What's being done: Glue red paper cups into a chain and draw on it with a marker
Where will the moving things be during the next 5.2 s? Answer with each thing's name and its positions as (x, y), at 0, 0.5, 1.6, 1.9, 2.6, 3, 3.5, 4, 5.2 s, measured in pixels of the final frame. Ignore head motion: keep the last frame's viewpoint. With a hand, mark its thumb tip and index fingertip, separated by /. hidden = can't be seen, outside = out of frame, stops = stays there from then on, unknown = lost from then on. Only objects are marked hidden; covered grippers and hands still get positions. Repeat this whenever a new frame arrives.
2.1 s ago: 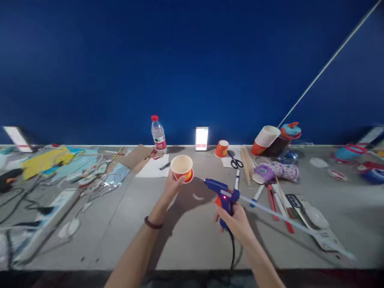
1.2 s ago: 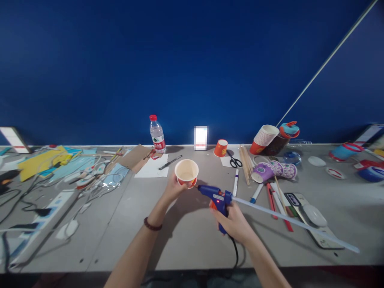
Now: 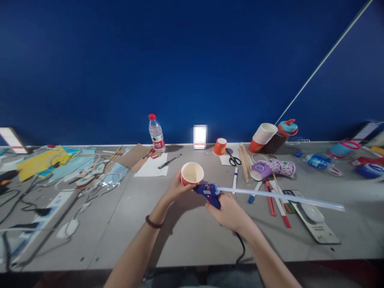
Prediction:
nested pair of red paper cups: (191, 176) (191, 175) (192, 176) (192, 176) (194, 179) (192, 176) (189, 174) (186, 173) (174, 171)
blue hot glue gun: (209, 194) (210, 194) (211, 195) (213, 196) (215, 193) (217, 192) (210, 197) (203, 203) (209, 190)
left hand: (197, 184)/(192, 172) (196, 183)/(192, 170) (197, 184)/(192, 170) (197, 185)/(192, 169) (198, 190)/(194, 170) (197, 187)/(192, 169) (193, 178)/(189, 170) (189, 172)/(187, 169) (165, 163)/(177, 163)
right hand: (209, 202)/(204, 196) (210, 203)/(205, 199) (212, 205)/(208, 201) (213, 206)/(209, 203) (214, 205)/(214, 206) (214, 204)/(215, 206) (210, 208)/(208, 205) (208, 212)/(201, 206) (207, 193)/(209, 203)

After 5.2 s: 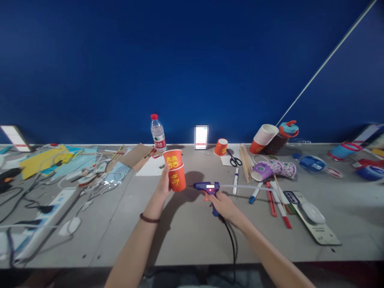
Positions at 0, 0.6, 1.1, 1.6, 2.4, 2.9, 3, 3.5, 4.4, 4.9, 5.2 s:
nested pair of red paper cups: (175, 170) (185, 177) (186, 183) (187, 185) (186, 187) (185, 188) (184, 188) (184, 189) (196, 171) stops
blue hot glue gun: (209, 190) (198, 183) (196, 187) (193, 193) stops
left hand: (166, 162)/(178, 163) (170, 170)/(188, 166) (170, 168)/(196, 179) (170, 170)/(192, 174) (181, 169)/(190, 176) (182, 170)/(183, 180) (182, 170)/(183, 180) (179, 170)/(182, 181) (198, 182)/(190, 163) (192, 178)/(189, 164) (192, 178)/(189, 164)
right hand: (207, 193)/(210, 203) (191, 185)/(199, 196) (192, 190)/(193, 194) (201, 180)/(205, 186) (191, 198)/(185, 174) (186, 200)/(184, 176) (186, 200)/(184, 176) (186, 199)/(183, 177) (201, 163)/(204, 160) (198, 170)/(203, 161) (197, 170)/(202, 161)

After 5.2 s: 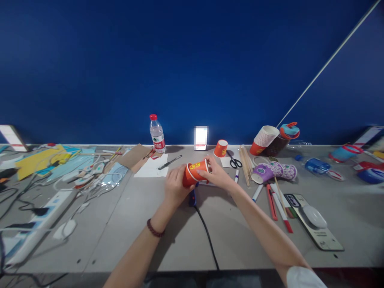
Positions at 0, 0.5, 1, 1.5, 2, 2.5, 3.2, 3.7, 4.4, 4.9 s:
nested pair of red paper cups: (194, 173) (193, 172) (192, 171) (193, 168) (195, 171) (197, 172) (201, 185) (200, 187) (200, 186) (191, 177)
left hand: (192, 180)/(188, 165) (194, 178)/(185, 163) (193, 178)/(184, 163) (192, 177)/(184, 161) (189, 179)/(185, 168) (194, 182)/(188, 168) (199, 189)/(203, 182) (199, 190)/(202, 185) (197, 187)/(203, 184) (182, 170)/(198, 177)
right hand: (197, 171)/(202, 163) (196, 178)/(200, 162) (193, 182)/(200, 165) (197, 178)/(202, 160) (200, 182)/(204, 163) (206, 180)/(204, 160) (215, 181)/(200, 160) (215, 182)/(199, 161) (211, 179)/(198, 160) (220, 149)/(221, 144)

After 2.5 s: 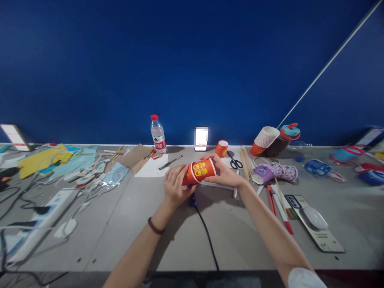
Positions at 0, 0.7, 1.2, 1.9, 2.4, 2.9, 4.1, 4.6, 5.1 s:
nested pair of red paper cups: (197, 172) (201, 185) (200, 188) (200, 186) (192, 178) (191, 176) (190, 184) stops
red paper cup: (222, 149) (222, 149) (222, 149) (222, 149) (222, 149) (222, 149) (222, 167) (218, 166) (212, 162)
left hand: (194, 182)/(188, 168) (199, 189)/(203, 182) (199, 190)/(202, 185) (197, 188)/(203, 184) (183, 170)/(199, 177) (181, 169)/(195, 175) (184, 172)/(198, 181) stops
right hand: (206, 181)/(204, 161) (215, 181)/(201, 161) (215, 182)/(200, 162) (212, 179)/(198, 160) (220, 149)/(221, 145) (218, 154)/(227, 145) (223, 148)/(216, 157) (219, 149)/(211, 160) (217, 163)/(216, 155)

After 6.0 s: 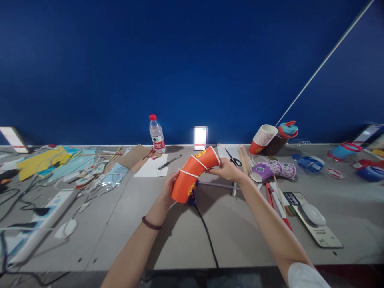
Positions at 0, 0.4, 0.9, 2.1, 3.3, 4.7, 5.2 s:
nested pair of red paper cups: (187, 181) (192, 187) (188, 180) (189, 190) (188, 184) (167, 174) (171, 178)
red paper cup: (209, 158) (212, 163) (204, 172) (203, 167) (197, 159) (158, 140) (178, 151)
blue hot glue gun: (193, 196) (193, 196) (193, 196) (193, 196) (193, 196) (205, 174) (220, 173)
left hand: (180, 170)/(193, 177) (187, 181)/(196, 174) (199, 188)/(194, 163) (205, 173)/(206, 161) (199, 167)/(198, 152) (144, 146)/(166, 143) (172, 159)/(177, 144)
right hand: (206, 172)/(202, 166) (212, 178)/(208, 177) (219, 180)/(210, 188) (209, 180)/(211, 184) (220, 174)/(218, 174) (202, 181)/(205, 185) (212, 185)/(213, 185)

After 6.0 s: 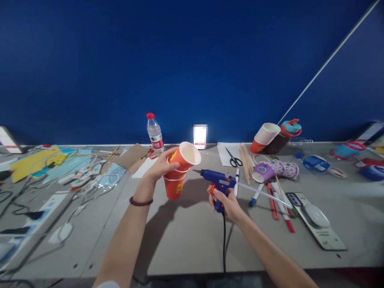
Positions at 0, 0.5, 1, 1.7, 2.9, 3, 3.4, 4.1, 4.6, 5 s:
nested pair of red paper cups: (174, 184) (175, 186) (175, 186) (175, 187) (176, 187) (176, 187) (179, 187) (189, 187) stops
red paper cup: (185, 158) (188, 159) (188, 160) (188, 161) (189, 160) (189, 160) (191, 158) (196, 155) stops
left hand: (179, 165)/(184, 150) (182, 167)/(187, 151) (182, 168)/(188, 151) (183, 168)/(189, 152) (183, 168)/(189, 152) (183, 167)/(189, 152) (186, 163)/(190, 151) (196, 156)/(195, 152) (195, 155)/(194, 152) (192, 154)/(192, 153)

